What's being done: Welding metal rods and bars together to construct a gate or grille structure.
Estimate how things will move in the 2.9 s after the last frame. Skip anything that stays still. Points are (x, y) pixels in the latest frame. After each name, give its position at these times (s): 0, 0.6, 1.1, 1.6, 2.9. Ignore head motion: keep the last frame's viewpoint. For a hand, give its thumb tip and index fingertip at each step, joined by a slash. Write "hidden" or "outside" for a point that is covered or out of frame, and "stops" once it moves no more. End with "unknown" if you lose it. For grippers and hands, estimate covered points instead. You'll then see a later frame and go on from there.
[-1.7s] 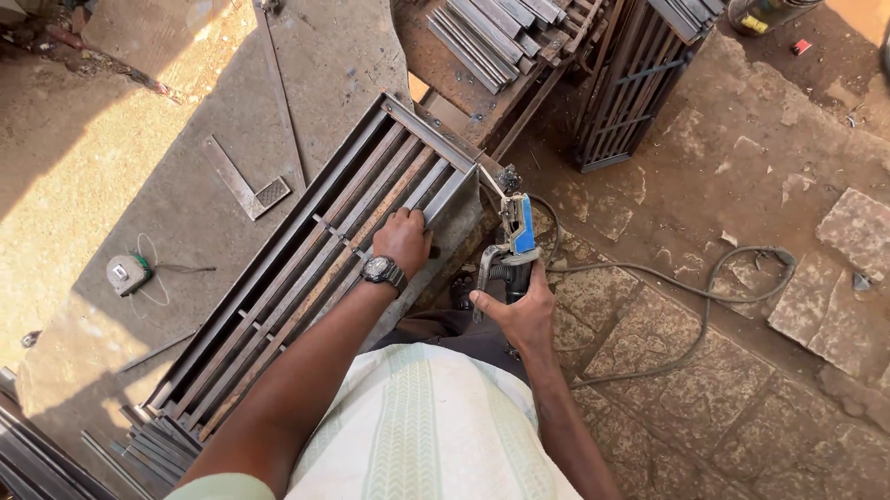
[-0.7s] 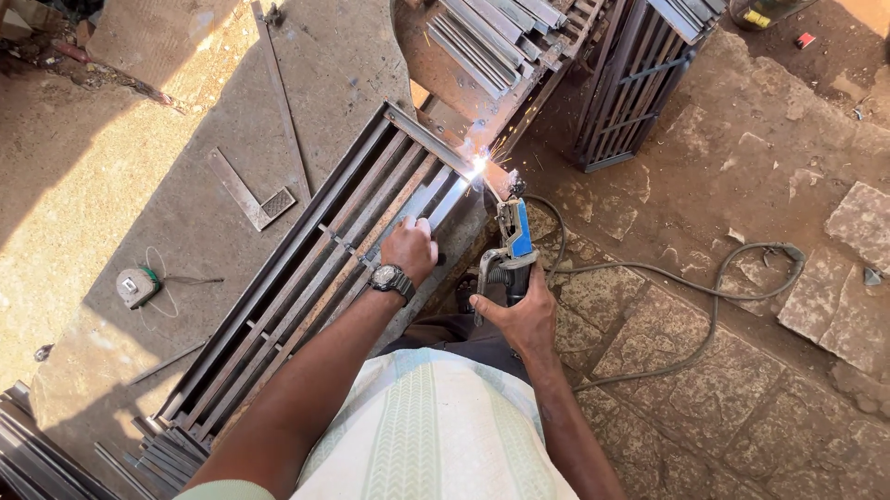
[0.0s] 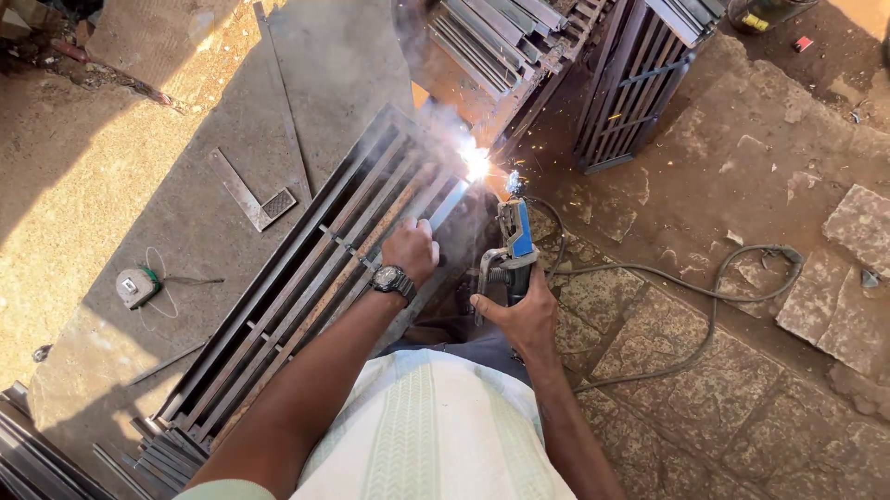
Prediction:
blue and black welding electrode holder: (516, 257) (515, 256) (516, 248) (630, 245) (608, 264)
left hand: (433, 242)/(424, 235) (434, 244)/(425, 235) (430, 239)/(421, 232) (447, 235)/(428, 229) (287, 315)/(291, 299)
right hand: (475, 298)/(519, 257) (473, 298)/(518, 256) (478, 294)/(525, 246) (580, 273)/(612, 254) (574, 305)/(587, 276)

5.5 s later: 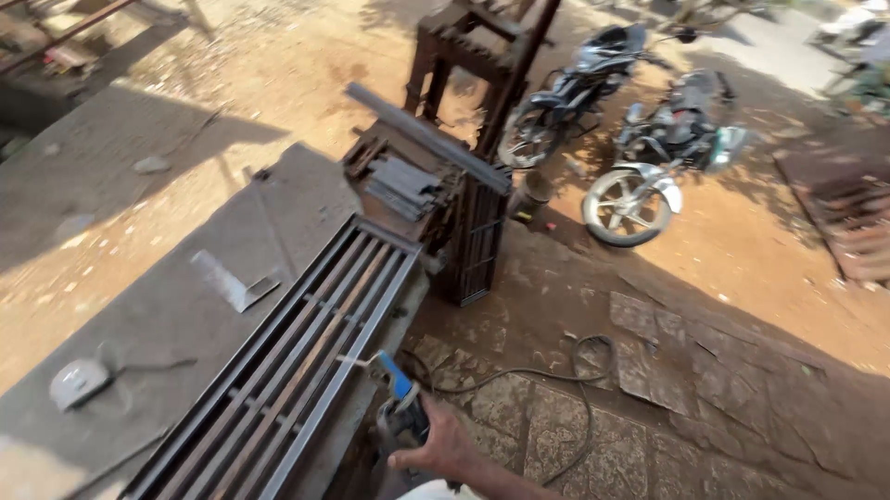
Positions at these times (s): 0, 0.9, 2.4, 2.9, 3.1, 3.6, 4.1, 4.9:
blue and black welding electrode holder: (400, 403) (306, 436) outside outside outside outside outside outside
right hand: (391, 459)/(409, 392) (311, 491)/(306, 436) outside outside outside outside outside outside

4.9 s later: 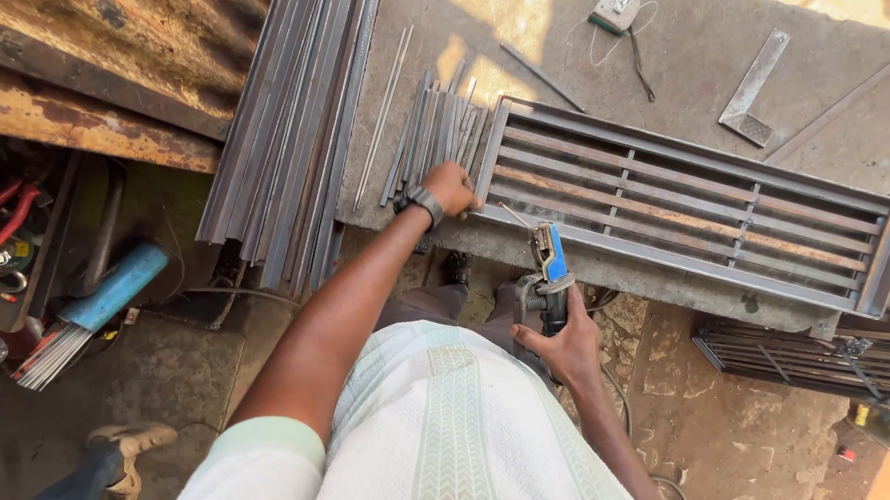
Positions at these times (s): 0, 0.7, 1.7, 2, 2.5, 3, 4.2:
blue and black welding electrode holder: (552, 281) (528, 279) (527, 278) (528, 277) (526, 276) (561, 276) hidden
left hand: (478, 196)/(467, 196) (495, 164)/(484, 154) (486, 149)/(482, 142) (485, 141)/(483, 137) (482, 146)/(479, 140) (476, 158)/(470, 147) (674, 67)/(672, 2)
right hand: (516, 328)/(563, 276) (503, 333)/(548, 266) (502, 329)/(550, 265) (504, 329)/(549, 264) (503, 327)/(547, 263) (518, 320)/(562, 272) unknown

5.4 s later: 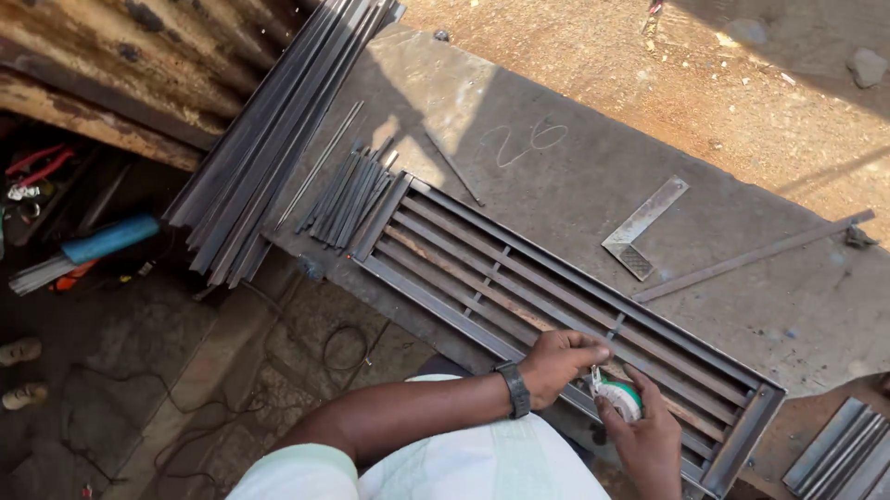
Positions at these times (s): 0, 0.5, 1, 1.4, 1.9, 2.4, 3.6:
white and green tape measure: (619, 400) (578, 350) (573, 358) outside outside outside (813, 312)
left hand: (601, 348)/(605, 348) (425, 195)/(413, 189) (435, 201)/(439, 208) (414, 191)/(417, 193) (412, 197)/(415, 200) (424, 207)/(428, 213) (371, 424)/(365, 423)

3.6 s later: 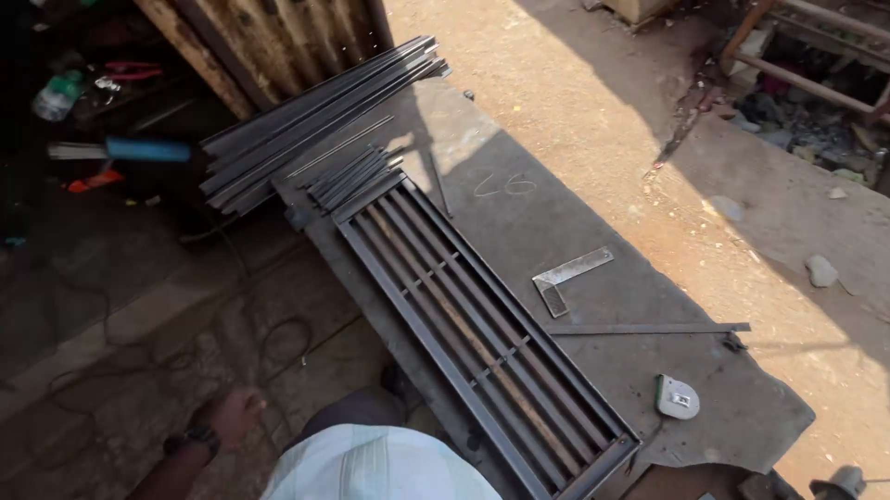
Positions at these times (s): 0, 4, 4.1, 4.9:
blue and black welding electrode holder: (840, 486) outside outside outside
short square steel rod: hidden (373, 256) (389, 275) (426, 306)
short square steel rod: hidden (379, 232) (393, 252) (432, 287)
left hand: (263, 404)/(257, 404) (362, 244)/(365, 244) (375, 265)/(378, 264) (417, 300)/(412, 294)

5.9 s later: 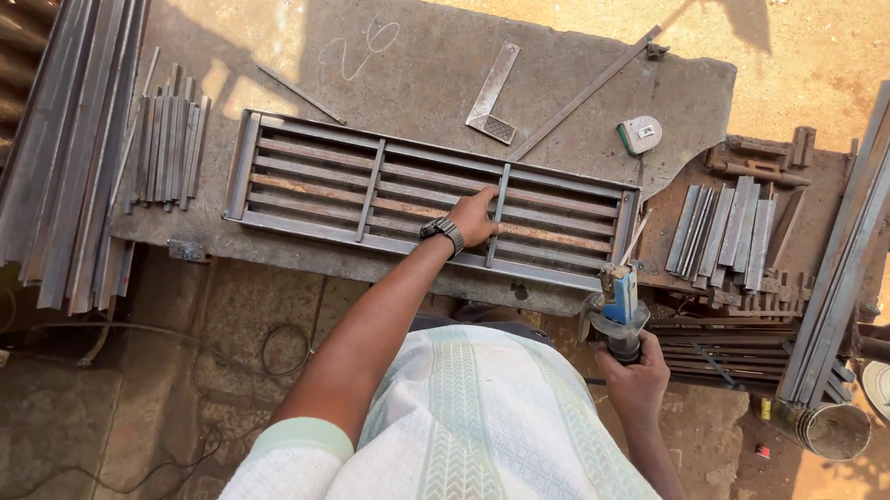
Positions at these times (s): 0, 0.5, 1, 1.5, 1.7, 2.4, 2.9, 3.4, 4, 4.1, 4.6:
blue and black welding electrode holder: (620, 317) (631, 309) (618, 312) (606, 302) (604, 300) (609, 295) (623, 239) (590, 228) (548, 222) stops
right hand: (602, 347)/(621, 333) (612, 340)/(629, 328) (604, 343)/(623, 331) (594, 335)/(615, 321) (594, 336)/(613, 321) (593, 330)/(614, 313) (619, 285)/(639, 240) (555, 279)/(601, 232) (520, 270)/(572, 213) stops

